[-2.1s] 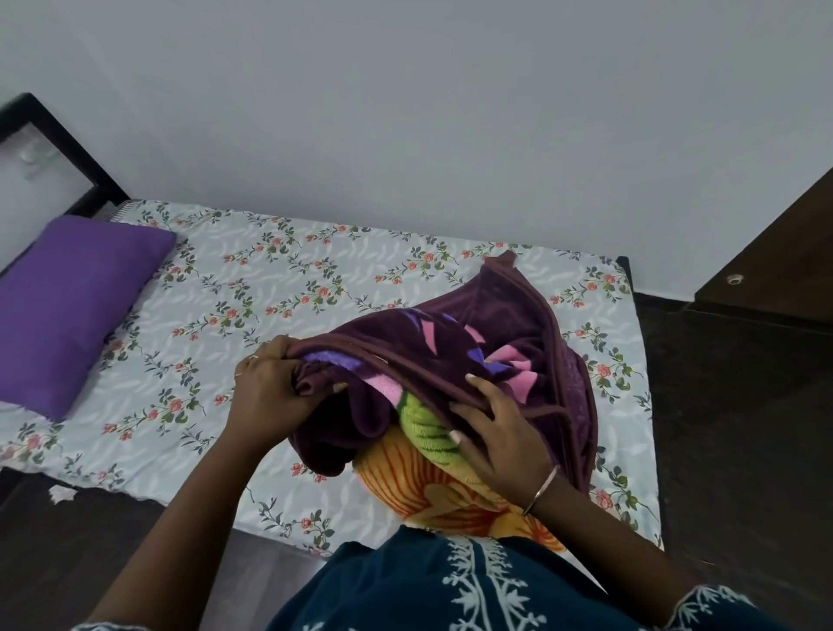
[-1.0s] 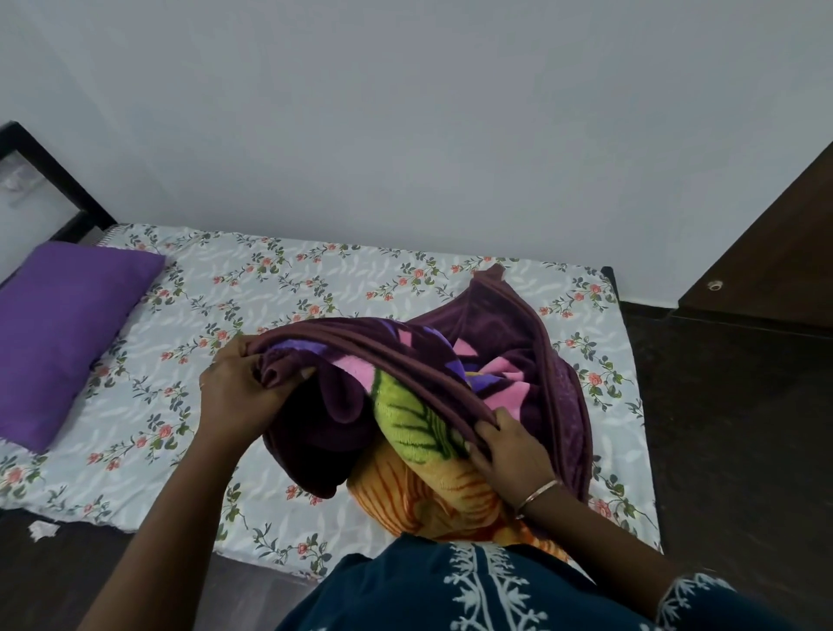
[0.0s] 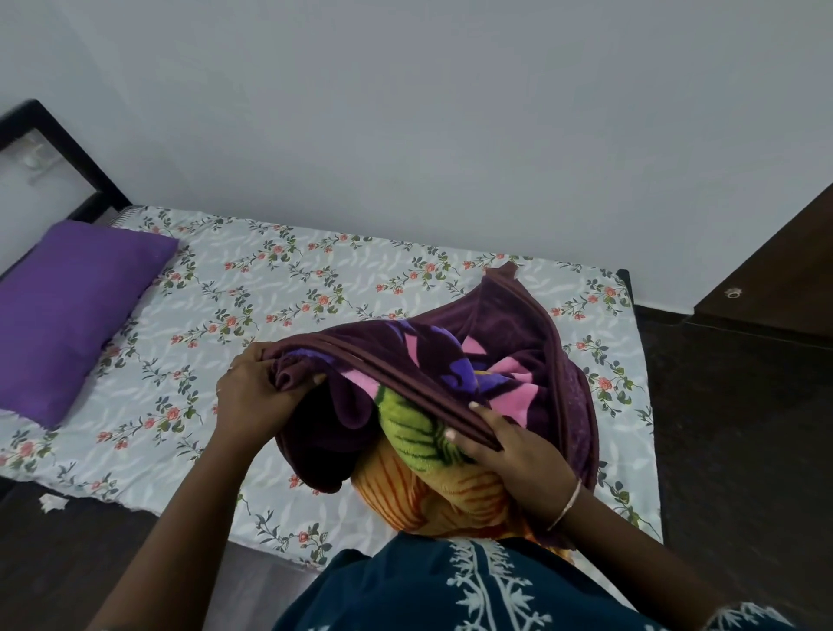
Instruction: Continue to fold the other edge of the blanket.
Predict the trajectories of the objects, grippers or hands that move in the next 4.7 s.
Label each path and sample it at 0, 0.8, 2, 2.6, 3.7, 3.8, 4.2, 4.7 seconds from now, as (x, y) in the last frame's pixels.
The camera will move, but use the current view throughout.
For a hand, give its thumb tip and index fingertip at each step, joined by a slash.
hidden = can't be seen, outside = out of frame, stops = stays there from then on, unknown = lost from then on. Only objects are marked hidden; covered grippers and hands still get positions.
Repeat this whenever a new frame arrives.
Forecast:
purple floral fleece blanket: (440, 406) (440, 402) (428, 398) (435, 406) (429, 423) (433, 410) (455, 402) (439, 407)
left hand: (326, 376)/(307, 372) (345, 348)/(321, 345) (294, 346)/(270, 339) (313, 366)/(291, 375) (303, 375)/(280, 374) (304, 371)/(280, 372) (325, 348)/(306, 345) (326, 357)/(300, 355)
right hand: (483, 454)/(450, 426) (497, 410)/(480, 394) (537, 399)/(557, 394) (536, 448)/(542, 430) (505, 456)/(513, 434) (532, 403)/(544, 396) (541, 375)/(560, 367) (532, 384)/(562, 420)

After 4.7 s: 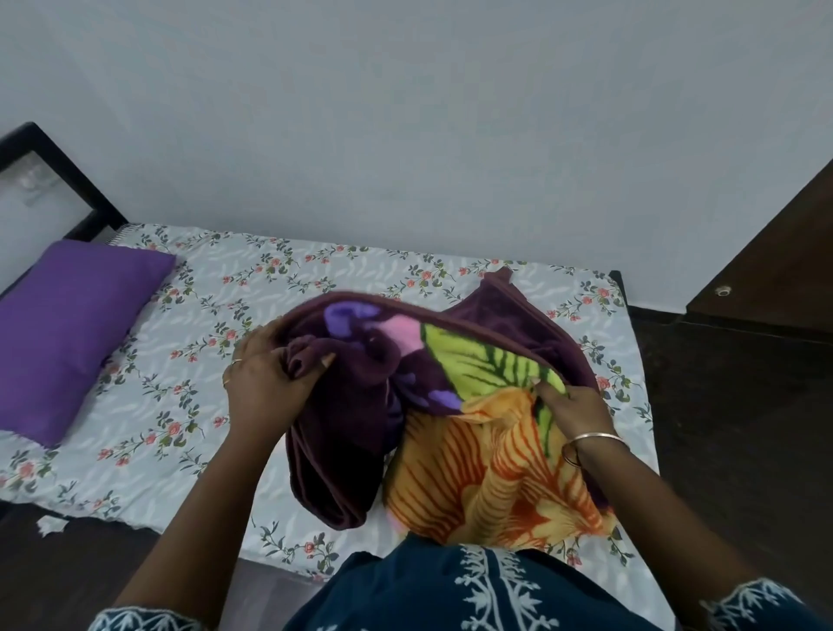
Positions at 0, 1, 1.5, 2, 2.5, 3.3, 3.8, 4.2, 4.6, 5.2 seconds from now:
purple floral fleece blanket: (442, 406) (456, 403) (446, 405) (417, 413) (401, 418) (390, 425) (395, 419) (391, 373) (396, 391) (385, 411)
left hand: (331, 360)/(304, 360) (427, 468)/(419, 440) (408, 443)/(380, 431) (379, 432)/(350, 441) (353, 423)/(328, 426) (338, 425)/(313, 432) (314, 393)/(287, 405) (319, 337)/(284, 356) (360, 351)/(327, 363) (358, 375)/(329, 380)
right hand: (531, 381)/(562, 415) (436, 450)/(443, 436) (485, 450)/(486, 443) (515, 452)/(500, 442) (495, 368)/(480, 354) (486, 450)/(489, 434) (519, 497)/(519, 488) (616, 290)/(623, 259) (498, 398)/(499, 370) (473, 371)/(441, 353)

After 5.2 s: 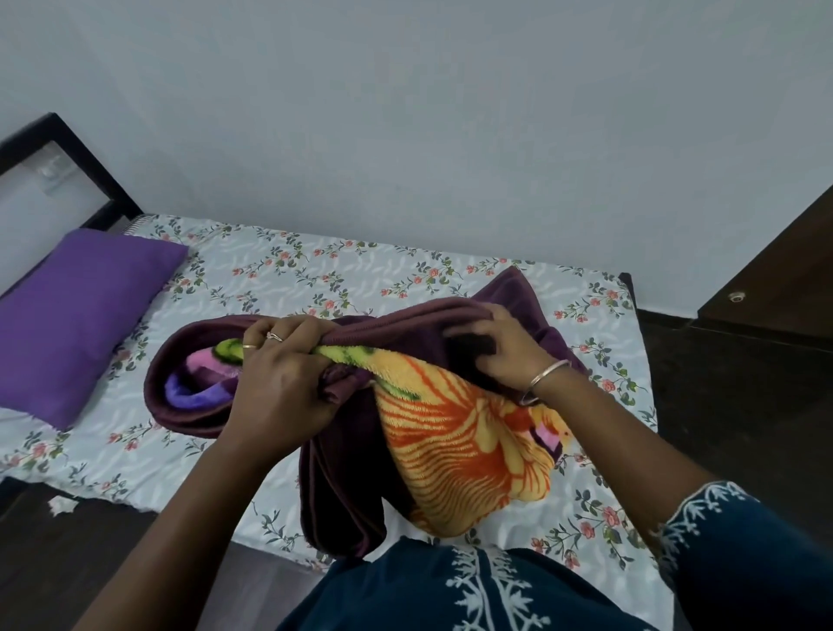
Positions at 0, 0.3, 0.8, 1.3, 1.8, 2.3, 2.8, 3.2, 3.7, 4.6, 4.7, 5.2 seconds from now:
purple floral fleece blanket: (385, 403) (385, 405) (386, 398) (400, 417) (392, 408) (414, 400) (431, 401) (448, 387) (449, 388) (452, 398) (452, 402) (444, 403)
left hand: (359, 366)/(330, 370) (364, 376)/(332, 382) (313, 369)/(279, 380) (339, 403)/(309, 411) (340, 393)/(305, 408) (342, 377)/(317, 386) (353, 390)/(330, 394) (442, 432)/(410, 434) (438, 432)/(424, 404) (413, 459)/(399, 442) (414, 456)/(400, 440) (402, 460)/(385, 447)
right hand: (475, 368)/(443, 348) (486, 442)/(486, 409) (556, 359)/(579, 366) (539, 457)/(521, 436) (526, 392)/(534, 391) (557, 330)/(574, 327) (549, 353)/(561, 370) (444, 385)/(462, 385) (451, 418)/(453, 390) (528, 450)/(516, 454) (541, 394)/(521, 404) (518, 428)/(494, 421)

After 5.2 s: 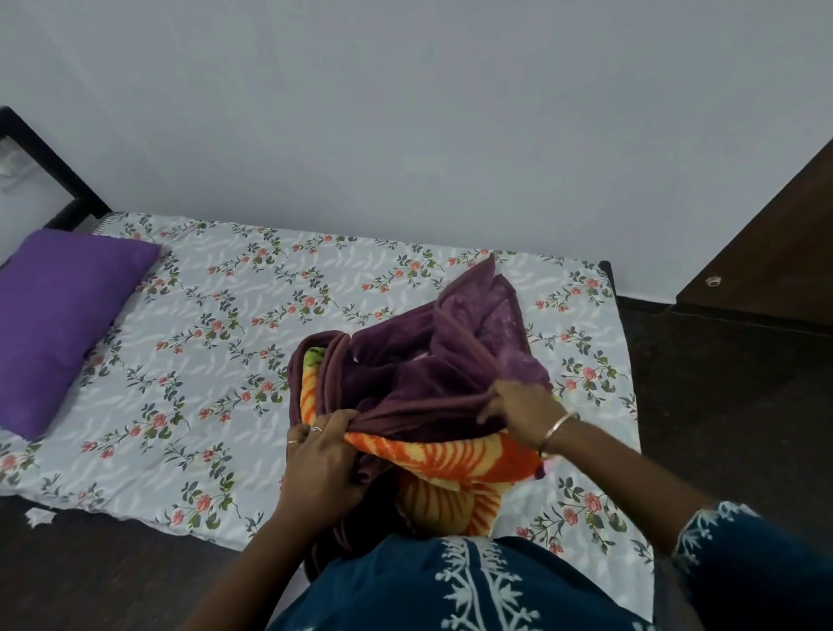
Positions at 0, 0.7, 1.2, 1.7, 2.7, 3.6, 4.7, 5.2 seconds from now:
left hand: (378, 461)/(362, 447) (378, 462)/(368, 444) (381, 463)/(370, 444) (359, 425)/(334, 427) (378, 429)/(352, 412) (359, 438)/(342, 434) (386, 444)/(365, 422) (379, 447)/(350, 437)
right hand: (497, 422)/(473, 416) (444, 446)/(418, 420) (461, 451)/(451, 433) (516, 407)/(534, 391) (441, 439)/(444, 412) (503, 498)/(489, 504) (406, 457)/(411, 427) (479, 441)/(495, 427)

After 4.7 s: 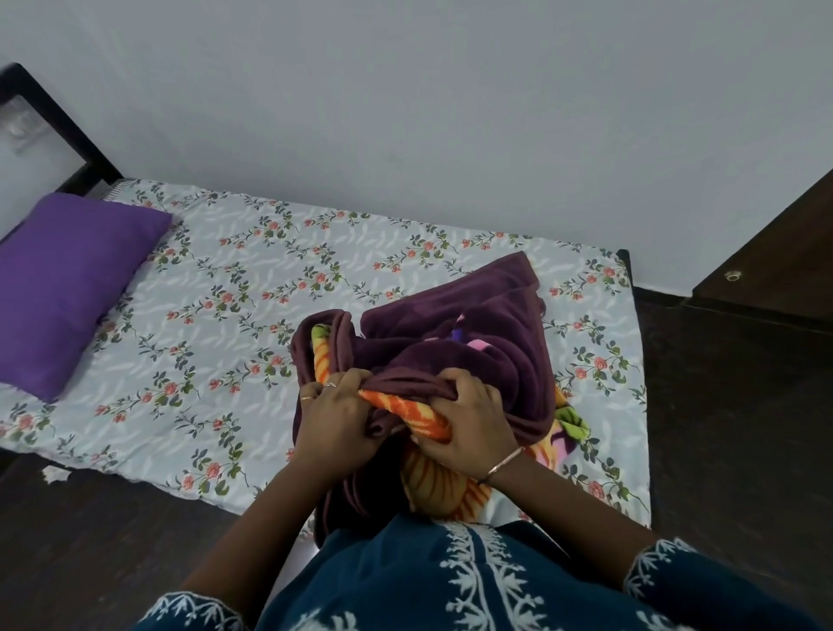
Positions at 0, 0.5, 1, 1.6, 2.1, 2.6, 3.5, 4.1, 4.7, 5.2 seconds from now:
purple floral fleece blanket: (436, 388) (425, 392) (439, 391) (433, 387) (439, 391) (438, 367) (429, 368) (427, 380) (426, 387) (416, 385)
left hand: (399, 423)/(377, 400) (391, 425)/(362, 414) (393, 423)/(371, 421) (379, 412)/(351, 402) (374, 435)/(350, 412) (385, 338)/(356, 338) (451, 438)/(455, 400) (416, 422)/(389, 417) (385, 434)/(356, 423) (382, 453)/(354, 448)
right hand: (417, 437)/(423, 407) (491, 424)/(508, 411) (528, 495)/(524, 475) (544, 436)/(546, 424) (535, 436)/(553, 423) (537, 320)/(557, 323) (456, 420)/(448, 406) (500, 461)/(512, 456) (478, 438)/(470, 398) (483, 421)/(481, 417)

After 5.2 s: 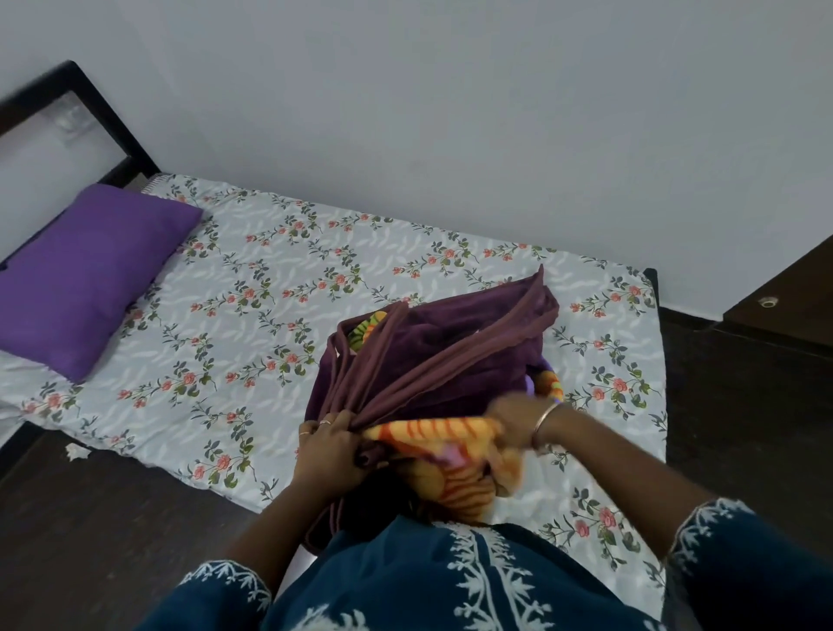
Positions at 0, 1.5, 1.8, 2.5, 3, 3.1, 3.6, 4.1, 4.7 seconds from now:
purple floral fleece blanket: (427, 397) (436, 402) (437, 402) (435, 402) (435, 409) (434, 408) (447, 399) (437, 409) (441, 411)
left hand: (388, 464)/(361, 455) (406, 454)/(386, 448) (388, 441)/(367, 438) (394, 472)/(370, 465) (382, 477)/(366, 472) (375, 476)/(362, 471) (385, 449)/(364, 457) (380, 479)/(355, 480) (386, 472)/(368, 461)
right hand: (493, 439)/(491, 434) (484, 482)/(485, 436) (501, 447)/(493, 425) (490, 423)/(489, 405) (489, 388)/(474, 380) (533, 396)/(523, 388) (538, 288)/(524, 263) (486, 438)/(485, 400) (547, 439)/(543, 426)

